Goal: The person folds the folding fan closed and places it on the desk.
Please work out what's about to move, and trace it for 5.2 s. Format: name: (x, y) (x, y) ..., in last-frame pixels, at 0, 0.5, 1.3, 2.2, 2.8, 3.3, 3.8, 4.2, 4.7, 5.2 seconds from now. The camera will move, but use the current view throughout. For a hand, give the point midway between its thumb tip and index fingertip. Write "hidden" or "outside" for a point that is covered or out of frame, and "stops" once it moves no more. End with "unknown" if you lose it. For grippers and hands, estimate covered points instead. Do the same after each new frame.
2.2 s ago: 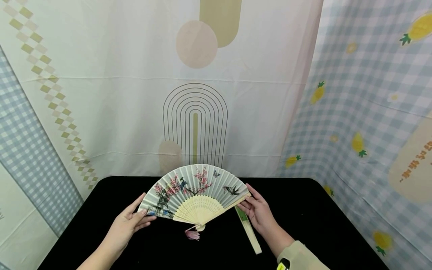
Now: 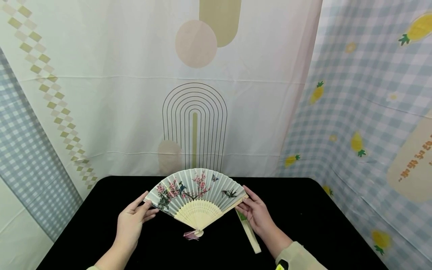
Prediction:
left hand: (151, 194) (152, 195) (153, 195) (157, 195) (160, 195) stops

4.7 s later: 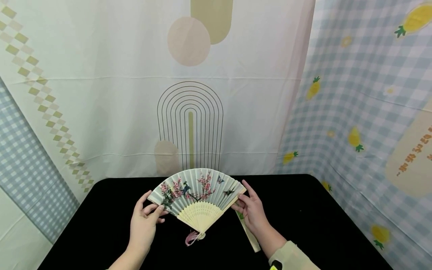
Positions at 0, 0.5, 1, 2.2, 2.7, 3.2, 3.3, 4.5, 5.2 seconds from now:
floral folding fan with pink tassel: (199, 201) (199, 203) (201, 206) (202, 211) (202, 211) (203, 212) stops
left hand: (158, 197) (159, 198) (164, 199) (169, 198) (171, 197) (173, 197) (174, 197) (176, 197) (179, 197)
right hand: (242, 186) (241, 186) (240, 188) (236, 188) (234, 187) (234, 187) (233, 187) (229, 186) (227, 187)

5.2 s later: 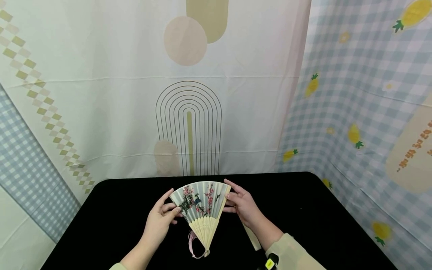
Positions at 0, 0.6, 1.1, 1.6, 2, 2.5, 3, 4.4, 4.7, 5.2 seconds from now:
floral folding fan with pink tassel: (203, 214) (204, 214) (204, 215) (204, 216) (204, 218) (204, 220) stops
left hand: (179, 197) (180, 195) (181, 195) (183, 195) (185, 195) (187, 196) (188, 195) (193, 194) stops
right hand: (226, 186) (225, 186) (224, 186) (223, 187) (222, 188) (220, 189) (219, 189) (216, 190) stops

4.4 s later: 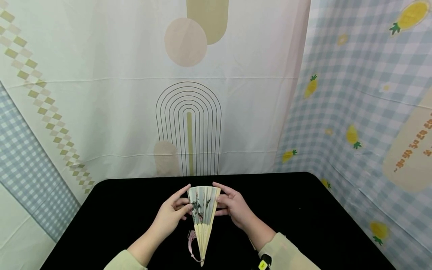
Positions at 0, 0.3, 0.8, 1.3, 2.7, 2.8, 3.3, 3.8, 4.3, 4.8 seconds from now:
right hand: (215, 190) (215, 190) (215, 190) (214, 190) (211, 192) (211, 192) (211, 191) (209, 195) (205, 198) (203, 199)

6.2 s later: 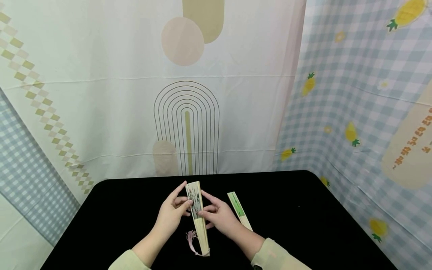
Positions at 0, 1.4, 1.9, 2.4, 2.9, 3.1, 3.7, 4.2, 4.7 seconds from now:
floral folding fan with pink tassel: (198, 218) (195, 211) (196, 212) (196, 212) (197, 214) (198, 215) (198, 220) (197, 223) (198, 226)
left hand: (191, 191) (183, 185) (184, 186) (185, 187) (186, 190) (187, 192) (187, 199) (187, 204) (188, 208)
right hand: (201, 200) (204, 220) (204, 222) (204, 223) (205, 224) (206, 225) (206, 228) (205, 230) (206, 233)

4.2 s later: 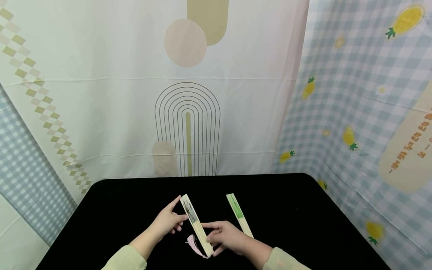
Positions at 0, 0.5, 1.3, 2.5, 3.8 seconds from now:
right hand: (205, 232) (205, 234) (204, 235) (205, 238) (212, 226)

